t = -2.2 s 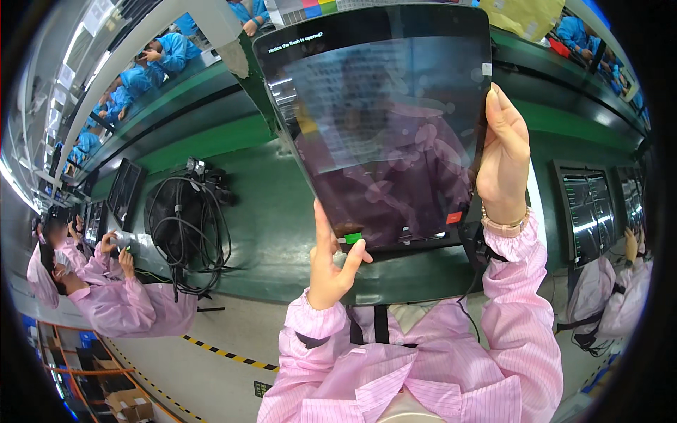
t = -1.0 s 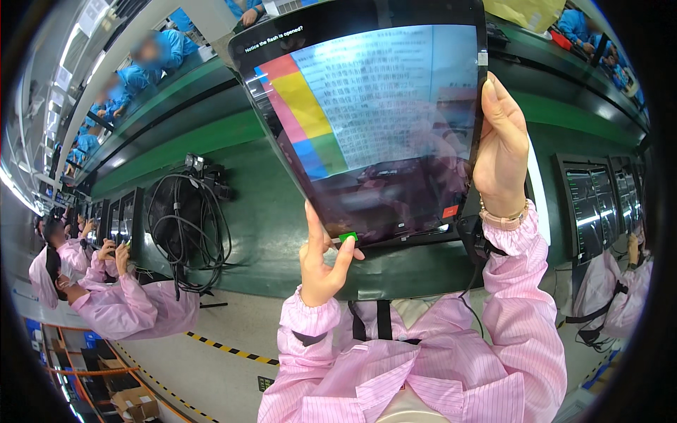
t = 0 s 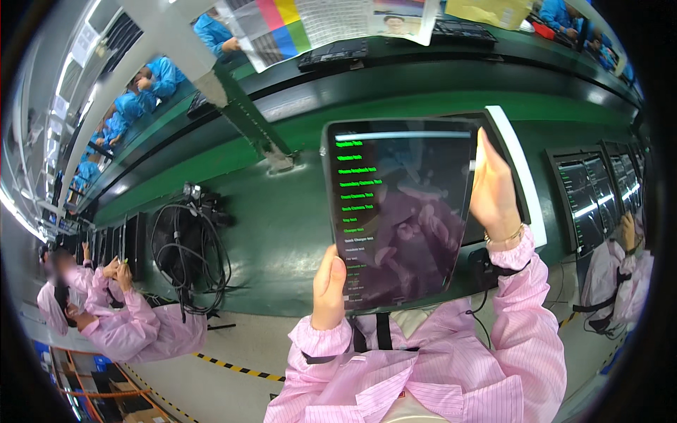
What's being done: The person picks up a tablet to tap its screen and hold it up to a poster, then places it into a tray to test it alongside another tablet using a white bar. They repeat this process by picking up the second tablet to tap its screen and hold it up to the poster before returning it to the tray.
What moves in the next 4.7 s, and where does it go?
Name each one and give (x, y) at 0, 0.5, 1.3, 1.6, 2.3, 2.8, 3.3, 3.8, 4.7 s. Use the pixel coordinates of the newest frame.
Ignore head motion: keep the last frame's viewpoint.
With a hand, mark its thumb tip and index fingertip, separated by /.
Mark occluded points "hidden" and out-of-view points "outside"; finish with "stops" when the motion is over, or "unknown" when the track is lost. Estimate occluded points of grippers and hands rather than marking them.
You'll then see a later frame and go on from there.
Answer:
black tablet: (399, 211) (464, 204) (473, 170) (473, 170) (435, 94) (425, 83) (430, 82) stops
black tablet: hidden (381, 186) (381, 186) (381, 186) (354, 99) (349, 95) (282, 107) stops
black foam tray: (484, 143) (484, 143) (484, 143) (484, 143) (390, 97) (382, 89) (316, 99) stops
white foam bar: (523, 172) (523, 172) (523, 172) (523, 172) (523, 172) (523, 172) (523, 172) (523, 172) (503, 191)
left hand: (337, 259)/(351, 241) (421, 202)/(437, 203) (474, 182)/(465, 155) (382, 409)/(383, 401) outside outside outside (500, 262)/(501, 259) (499, 261)/(504, 242)
right hand: (495, 134)/(468, 130) (557, 212)/(549, 208) (445, 265)/(430, 266) (434, 236)/(417, 247) (425, 127)/(417, 137) (441, 115)/(435, 124) (442, 123)/(435, 125) (553, 211)/(560, 203) (555, 203)/(559, 193)

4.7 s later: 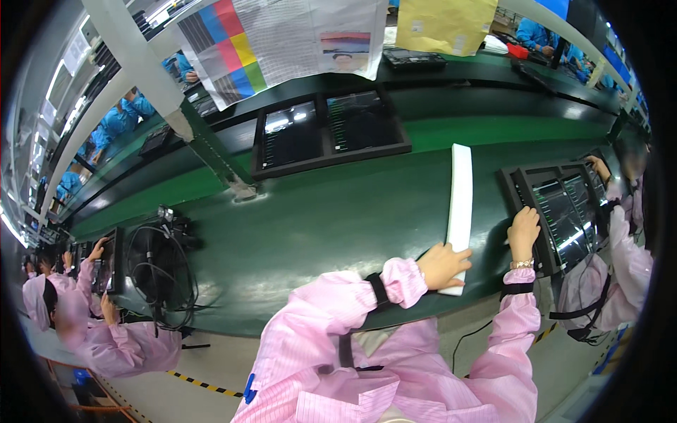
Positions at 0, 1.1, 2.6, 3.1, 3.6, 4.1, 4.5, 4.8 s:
white foam bar: (461, 217) (310, 262) (298, 255) (277, 252) (272, 242) (277, 247) (274, 258) (299, 237)
stacked black foam trays: (555, 215) (528, 220) (455, 233) (397, 232) (389, 231) stops
black tablet: (557, 220) (524, 233) (437, 249) (359, 246) (351, 243) stops
black tablet: (584, 204) (564, 217) (506, 223) (447, 224) (432, 222) stops
left hand: (459, 284)/(464, 266) (327, 322)/(332, 315) (316, 306)/(308, 286) (287, 296)/(283, 273) (299, 243)/(309, 223) (277, 259)/(273, 238) (282, 286)/(260, 260) (307, 283)/(282, 257)
right hand: (521, 224)/(525, 214) (475, 221)/(478, 219) (554, 229)/(544, 227) (511, 233)/(496, 234) (474, 216)/(471, 188) (431, 222)/(429, 199) (428, 241)/(423, 212) (359, 335)/(351, 308)

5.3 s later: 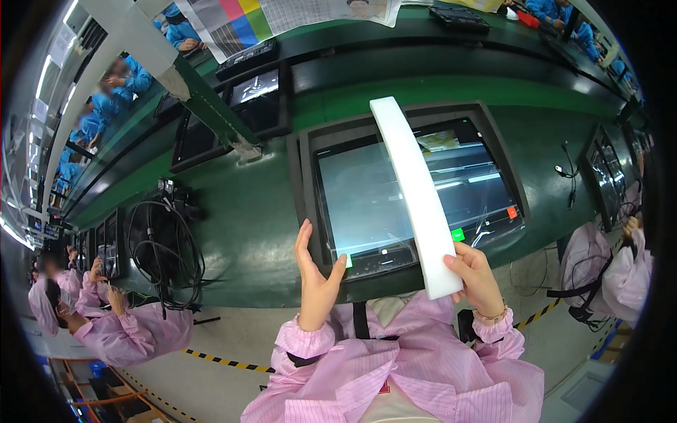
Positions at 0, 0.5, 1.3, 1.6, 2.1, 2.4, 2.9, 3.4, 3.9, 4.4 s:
white foam bar: (421, 196) (484, 158) (504, 162) (510, 161) (509, 157) (505, 155) (416, 158) (300, 213) (269, 223) (259, 221)
left hand: (342, 257)/(309, 225) (409, 272)/(397, 233) (458, 268)/(463, 244) unknown
right hand: (447, 259)/(436, 251) (523, 217)/(512, 204) (540, 212)/(533, 199) (545, 213)/(538, 199) (544, 211)/(538, 197) (543, 211)/(536, 196) (462, 244)/(458, 213) (459, 178)/(450, 151) (434, 197)/(428, 176) (408, 185)/(416, 198)

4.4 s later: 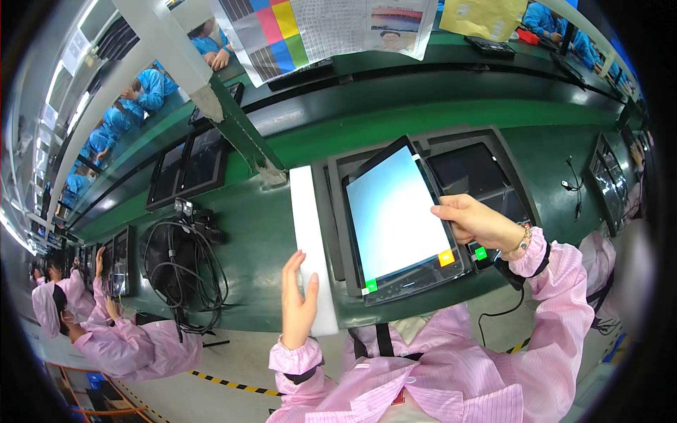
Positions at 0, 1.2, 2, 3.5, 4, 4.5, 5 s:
black tablet: (402, 220) (376, 258) (331, 126) (339, 158) (357, 163) (356, 159) (351, 158)
left hand: (315, 278)/(301, 255) (334, 291)/(330, 263) (283, 212)/(274, 177) (275, 165)/(286, 161) (324, 249)/(287, 201) (346, 289)/(293, 241) (334, 279)/(285, 242)
right hand: (435, 209)/(442, 221) (446, 203)/(436, 205) (414, 85)/(404, 99) (423, 113)/(423, 128) (452, 125)/(444, 139) (474, 128)/(467, 145) (470, 128)/(458, 137)

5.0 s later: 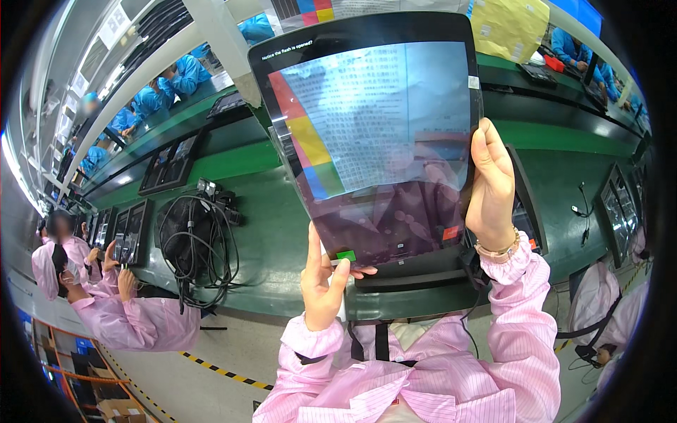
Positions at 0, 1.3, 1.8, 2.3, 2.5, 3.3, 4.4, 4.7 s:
black tablet: (376, 143) (367, 143) (366, 143) (366, 144) (372, 150) (379, 171) (393, 177) (389, 179)
left hand: (345, 262)/(304, 221) (338, 262)/(306, 224) (338, 261)/(306, 225) (341, 261)/(309, 224) (322, 257)/(307, 225) (320, 251)/(337, 229) (329, 247)/(349, 228) (327, 248)/(348, 228)
right hand: (480, 130)/(470, 138) (474, 132)/(456, 128) (474, 130)/(454, 129) (474, 133)/(456, 132) (474, 142)/(459, 142) (464, 160)/(464, 174) (474, 162)/(463, 158) (470, 163)/(463, 167)

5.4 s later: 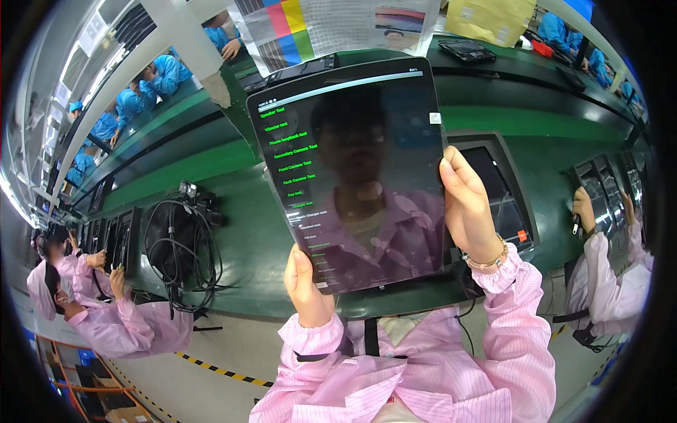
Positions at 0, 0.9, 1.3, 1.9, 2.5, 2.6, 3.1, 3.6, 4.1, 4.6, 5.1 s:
black tablet: (358, 177) (390, 200) (393, 217) (387, 208) (389, 226) stops
black tablet: (497, 201) (497, 201) (497, 201) (495, 195) (471, 177) (436, 179) (383, 214) (375, 215) (347, 174) (325, 86) (317, 83)
left hand: (295, 253)/(315, 232) (307, 260)/(327, 245) (328, 246)/(346, 240) (339, 224)/(346, 217) (376, 233)/(386, 212) (360, 230)/(369, 211) (328, 262)/(329, 241) (330, 267)/(330, 244) (306, 235)/(302, 209) (307, 175)/(307, 158) (301, 166)/(305, 168)
right hand: (446, 161)/(445, 173) (465, 143)/(461, 139) (518, 168)/(518, 172) (525, 191)/(513, 191) (513, 193)/(502, 192) (490, 199)/(480, 202) (443, 143)/(425, 126) (433, 155)/(423, 151) (434, 132)/(413, 140) (404, 39)/(390, 45) (393, 38)/(380, 45)

